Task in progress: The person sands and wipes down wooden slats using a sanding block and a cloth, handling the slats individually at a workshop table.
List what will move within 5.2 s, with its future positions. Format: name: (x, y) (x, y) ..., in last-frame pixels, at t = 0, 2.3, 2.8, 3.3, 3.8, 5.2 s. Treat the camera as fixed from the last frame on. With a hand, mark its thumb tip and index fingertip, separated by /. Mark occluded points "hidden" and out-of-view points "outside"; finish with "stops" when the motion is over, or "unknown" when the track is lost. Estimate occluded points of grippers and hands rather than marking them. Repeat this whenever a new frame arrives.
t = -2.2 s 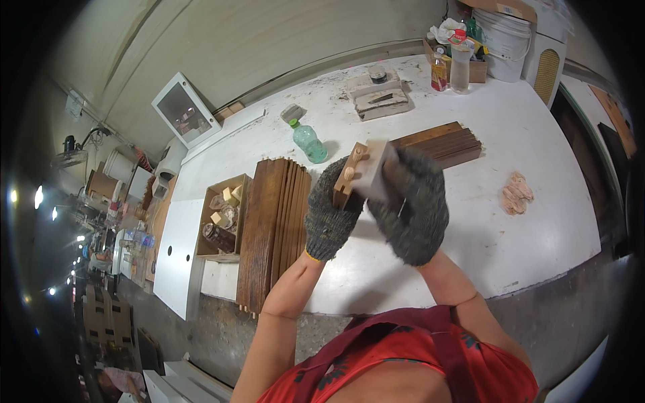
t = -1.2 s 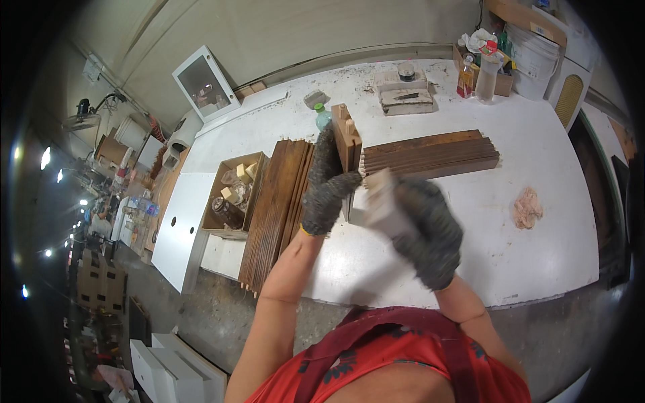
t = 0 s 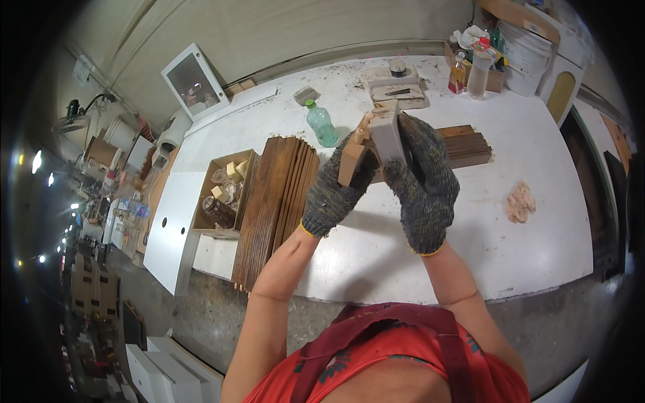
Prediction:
dark wooden slat with dowels: (359, 161) (363, 140) (377, 181) (373, 211) (393, 197) (398, 204)
sanding block: (388, 135) (388, 86) (375, 124) (404, 269) (387, 105) (418, 278)
left hand: (370, 169)/(360, 139) (346, 129)/(342, 114) (359, 145)/(357, 137) (353, 168)/(354, 165) (380, 159)/(382, 154) (398, 213)/(405, 218)
right hand: (380, 165)/(401, 120) (389, 121)/(393, 84) (378, 147)/(377, 121) (408, 280)/(404, 265) (395, 119)/(395, 99) (417, 291)/(418, 270)

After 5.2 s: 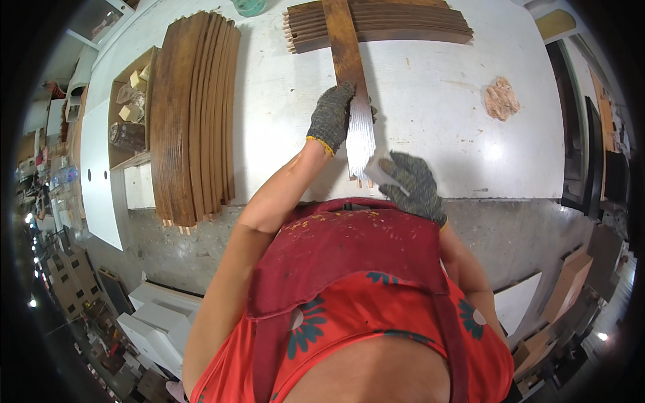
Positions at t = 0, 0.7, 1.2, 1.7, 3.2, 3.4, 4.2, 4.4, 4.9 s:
dark wooden slat with dowels: (350, 76) (353, 69) (353, 69) (347, 65) (357, 71) (355, 68) (354, 66) (352, 63) (343, 50)
sanding block: (383, 171) (389, 149) (390, 150) (402, 170) (386, 160) (360, 164) (364, 158) (413, 160) (388, 102)
left hand: (350, 87)/(359, 93) (357, 80)/(368, 83) (358, 77)/(363, 78) (352, 72)/(361, 76) (340, 74)/(369, 78) (340, 74)/(365, 78) (342, 72)/(363, 77) (342, 70)/(362, 70) (337, 56)/(352, 47)
right hand: (383, 187)/(383, 162) (388, 169)/(392, 141) (392, 170)/(397, 140) (400, 195)/(402, 163) (394, 181)/(395, 152) (367, 179)/(359, 162) (375, 177)/(361, 163) (414, 174)/(408, 157) (366, 136)/(385, 103)

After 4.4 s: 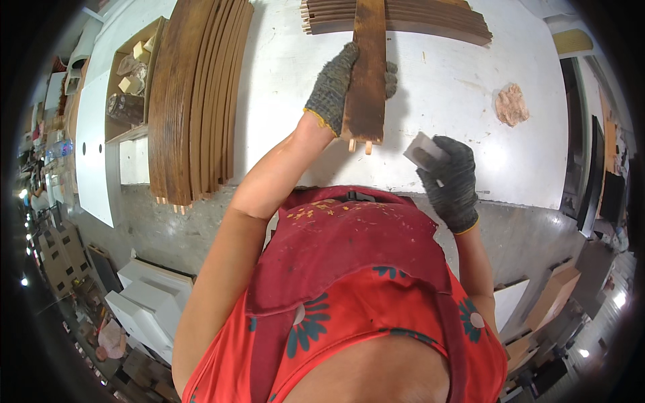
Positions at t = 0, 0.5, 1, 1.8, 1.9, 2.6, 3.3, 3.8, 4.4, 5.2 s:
dark wooden slat with dowels: (370, 48) (362, 34) (348, 33) (357, 37) (365, 46) (362, 57) (372, 49) stops
sanding block: (425, 153) (427, 92) (409, 123) (425, 141) (423, 152) stops
stained peach cloth: (511, 104) (511, 104) (511, 104) (511, 104) (511, 104) (498, 93) (374, 128) (374, 130) (377, 135) (374, 146)
left hand: (359, 54)/(379, 58) (355, 40)/(371, 33) (348, 39)/(354, 34) (349, 40)/(364, 46) (357, 59)/(365, 63) (367, 93)/(349, 67) (374, 86)/(359, 72) stops
right hand: (422, 168)/(418, 150) (382, 124)/(407, 93) (379, 149)/(388, 121) (419, 150)/(421, 131) (427, 157)/(426, 140) (486, 99)/(488, 89) (355, 153)/(357, 149) (359, 147)/(358, 141) (360, 149)/(359, 142) (360, 153)/(363, 149)

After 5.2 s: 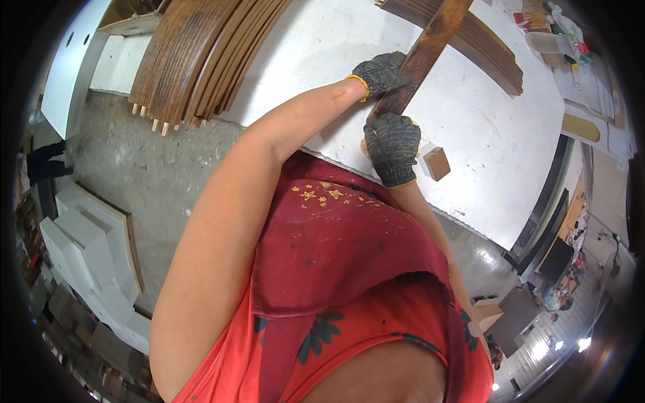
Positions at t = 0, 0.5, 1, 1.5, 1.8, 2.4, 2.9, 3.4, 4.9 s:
dark wooden slat with dowels: (426, 52) (428, 51) (429, 51) (428, 46) (426, 29) (426, 45) (430, 40) (420, 44) (426, 45)
stained peach cloth: (391, 136) (383, 136) (389, 140) (392, 134) (375, 120) (381, 142) (389, 120) (376, 148) (392, 149)
left hand: (415, 82)/(402, 61) (414, 81)/(402, 62) (415, 82)/(403, 63) (413, 80)/(401, 60) (397, 79)/(394, 72) (415, 84)/(409, 66) (413, 82)/(409, 71) (395, 90)/(393, 85) (409, 72)/(403, 73)
right hand: (371, 137)/(375, 135) (374, 134)/(380, 131) (378, 133)/(382, 132) (376, 132)/(379, 131) (370, 113)/(371, 106) (379, 123)/(388, 122) (394, 99)/(399, 94) (377, 137)/(377, 131) (380, 146)/(382, 135)

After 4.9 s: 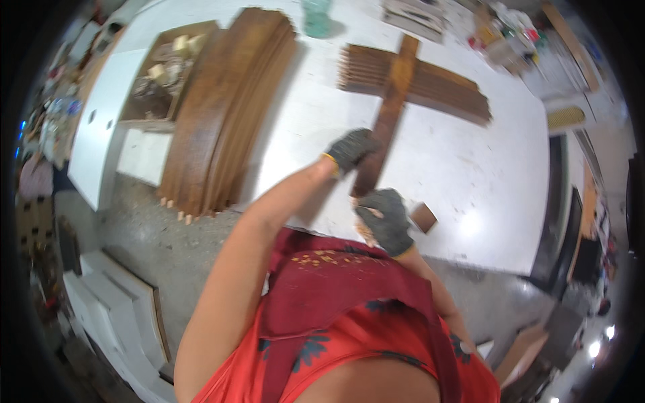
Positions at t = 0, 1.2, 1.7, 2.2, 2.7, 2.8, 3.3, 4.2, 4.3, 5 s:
dark wooden slat with dowels: (389, 113) (265, 97) (193, 89) (198, 84) (203, 74) (209, 73) stops
stained peach cloth: (369, 218) hidden (465, 195) (463, 198) (471, 196) (485, 192) stops
left hand: (380, 144)/(377, 145) (261, 186)/(229, 115) (186, 148)/(166, 104) (195, 135)/(180, 100) (184, 127)/(173, 97) (203, 110)/(193, 72) (379, 124)/(393, 77) (392, 96)/(404, 61) (390, 97)/(401, 62) (374, 115)/(380, 88)
right hand: (363, 217)/(363, 207) (463, 190)/(469, 185) (467, 189)/(471, 188) (464, 190)/(468, 186) (470, 186)/(476, 182) (483, 178)/(491, 173) (436, 78)/(441, 65) (427, 81)/(427, 69) (429, 82)/(429, 68) (486, 118)/(493, 118)

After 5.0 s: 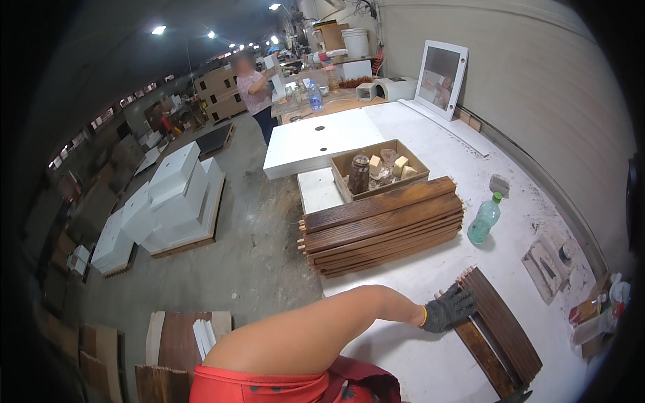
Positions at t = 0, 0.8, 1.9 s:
dark wooden slat with dowels: (478, 348) (428, 350) (433, 350)
left hand: (452, 323)/(473, 307) (372, 325)/(394, 315) (427, 362)/(454, 351)
right hand: (527, 387)/(533, 390) (473, 400)/(487, 398) outside

